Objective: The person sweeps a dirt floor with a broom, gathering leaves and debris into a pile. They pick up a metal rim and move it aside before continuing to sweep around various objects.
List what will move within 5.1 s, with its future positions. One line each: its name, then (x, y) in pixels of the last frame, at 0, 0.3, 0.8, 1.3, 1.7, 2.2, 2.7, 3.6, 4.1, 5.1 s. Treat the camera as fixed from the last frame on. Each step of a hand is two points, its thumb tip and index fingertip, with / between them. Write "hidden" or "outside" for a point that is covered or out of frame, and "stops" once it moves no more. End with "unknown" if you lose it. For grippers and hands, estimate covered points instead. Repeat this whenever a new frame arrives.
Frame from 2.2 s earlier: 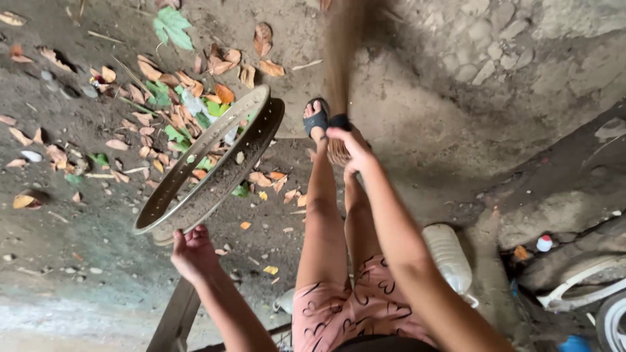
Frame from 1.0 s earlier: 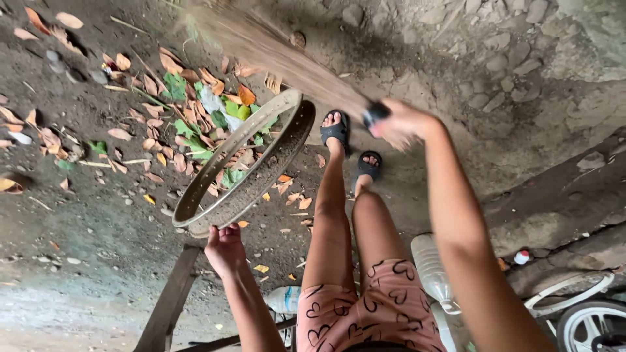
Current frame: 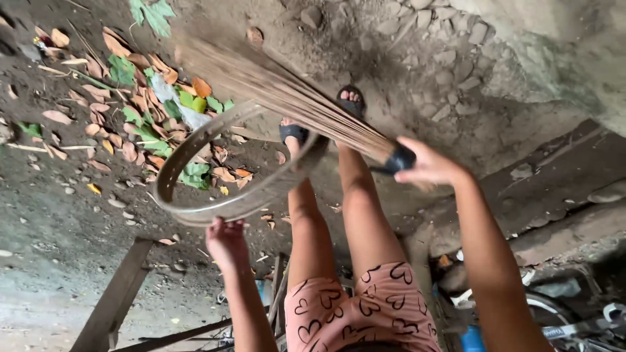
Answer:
stick broom with black band: (308, 106) (424, 105) (417, 167) (437, 184) (435, 177) (381, 150) (253, 93) (266, 160) (235, 156) (145, 110)
metal wheel rim: (240, 164) (301, 139) (404, 59) (440, 39) (446, 16) stops
left hand: (215, 220)/(217, 219) (291, 182)/(291, 179) (410, 95)/(404, 90) (482, 45)/(466, 34) (488, 96)/(481, 67) (357, 167)/(344, 138) (309, 143)/(283, 127) (280, 190)/(282, 181) (256, 208)/(251, 195) (196, 171)/(181, 160)
right hand: (399, 178)/(398, 138) (437, 204)/(449, 182) (418, 212)/(428, 210) (435, 209)/(445, 200) (433, 206)/(447, 198) (412, 206)/(413, 181) (317, 164)/(314, 144) (277, 199)/(273, 198) (264, 208)/(261, 209) (227, 163)/(226, 159)

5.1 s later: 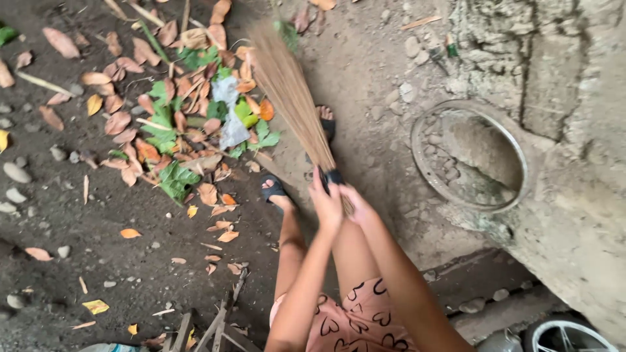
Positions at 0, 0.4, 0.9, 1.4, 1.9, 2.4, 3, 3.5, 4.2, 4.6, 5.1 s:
stick broom with black band: (298, 110) (443, 55) (404, 45) (351, 46) outside outside outside (298, 122) (283, 145) (212, 23) (213, 102)
pile of leaves and debris: (196, 112) (194, 108) (194, 108) (194, 108) (194, 108) (194, 108) (194, 108) (194, 108) (211, 133) (189, 154) hidden
left hand: (330, 181)/(316, 166) (367, 162)/(366, 146) (344, 139)/(338, 124) (323, 153)/(313, 139) (312, 137)/(307, 121) (292, 125)/(290, 111) (262, 84)/(275, 84) (327, 110)/(333, 103) (324, 110)/(322, 107) (274, 57)/(265, 57) (271, 123)/(276, 115)
right hand: (337, 185)/(329, 181) (425, 114)/(422, 118) (445, 134)/(438, 118) (391, 126)/(392, 129) (420, 65)/(421, 61) outside (267, 47)/(264, 66) (334, 118)/(342, 125) (335, 114)/(339, 116) (286, 75)/(276, 58) (282, 134)/(275, 124)

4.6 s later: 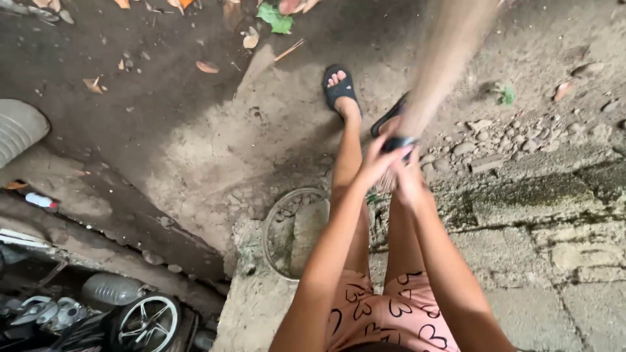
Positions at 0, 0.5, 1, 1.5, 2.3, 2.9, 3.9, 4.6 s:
stick broom with black band: (437, 78) (352, 55) (305, 31) (229, 60) outside outside (149, 57) outside
pile of leaves and debris: (279, 10) hidden hidden hidden hidden outside outside outside
left hand: (404, 150)/(399, 128) (339, 137)/(341, 131) (320, 98)/(321, 93) (285, 103)/(287, 101) (456, 15)/(449, 4) (425, 56)/(413, 42) (210, 145)/(172, 124) (194, 63)/(159, 24)
right hand: (388, 160)/(398, 140) (331, 154)/(335, 136) (317, 116)/(322, 109) (292, 110)/(295, 97) (435, 33)/(444, 19) (406, 74)/(421, 55) (306, 104)/(317, 78) (290, 107)/(303, 92)

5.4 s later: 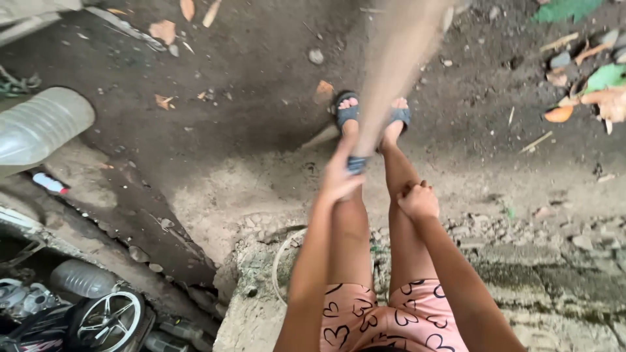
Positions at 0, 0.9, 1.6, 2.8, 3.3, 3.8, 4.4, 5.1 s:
stick broom with black band: (391, 76) (196, 48) (123, 28) outside outside outside outside outside
pile of leaves and debris: (597, 88) (597, 88) (597, 88) (597, 88) outside outside outside outside
left hand: (360, 172)/(350, 133) (221, 152)/(196, 115) (199, 87)/(180, 78) outside outside (585, 27)/outside (542, 78)/(516, 75) outside
right hand: (399, 194)/(406, 187) (353, 153)/(373, 147) (322, 135)/(338, 124) (358, 94)/(370, 89) (357, 92)/(371, 89) (353, 109)/(362, 111) (363, 89)/(370, 96) (373, 62)/(378, 69)

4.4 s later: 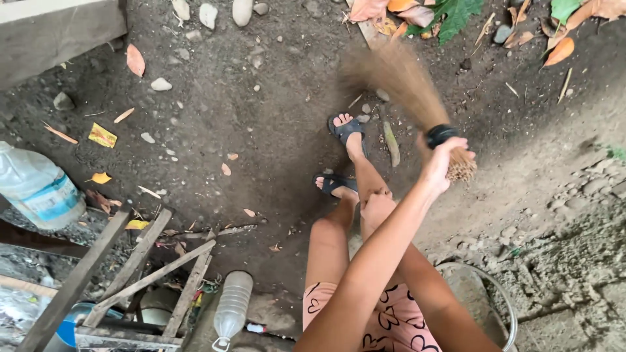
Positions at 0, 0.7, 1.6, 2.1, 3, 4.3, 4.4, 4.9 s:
stick broom with black band: (409, 93) (361, 47) outside (362, 58) hidden hidden hidden hidden
pile of leaves and debris: (469, 15) (469, 15) outside outside stops
left hand: (458, 144)/(448, 137) (388, 121)/(366, 100) (371, 122)/(352, 72) (341, 171)/(340, 157) unknown
right hand: (365, 204)/(374, 201) (356, 193)/(365, 188) (334, 169)/(348, 162) (362, 134)/(336, 147) unknown

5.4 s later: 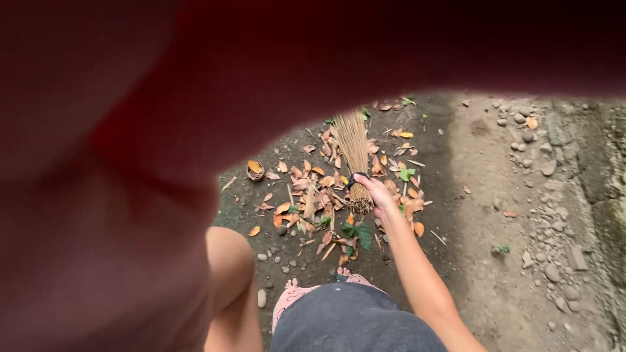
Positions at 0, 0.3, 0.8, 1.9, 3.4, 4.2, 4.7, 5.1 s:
stick broom with black band: (354, 152) (350, 145) (353, 155) (352, 235) (349, 215) (408, 286) (372, 190) (406, 203)
pile of leaves and debris: (337, 191) (337, 191) (337, 191) (337, 191) (337, 191) (337, 191) (351, 171) (351, 168)
left hand: (274, 137)/(274, 112) (317, 116)/(312, 67) (346, 153)/(333, 88) (344, 260)/(347, 256) (330, 246)/(328, 243) (389, 301)/(383, 290) (384, 229)/(374, 216) (397, 217)/(391, 217)
right hand: (356, 177)/(352, 182) (354, 178)/(351, 181) (358, 184)/(355, 186) (354, 276)/(357, 272) (339, 243)/(337, 245) (383, 304)/(374, 300) (373, 231)/(375, 228) (395, 212)/(390, 211)

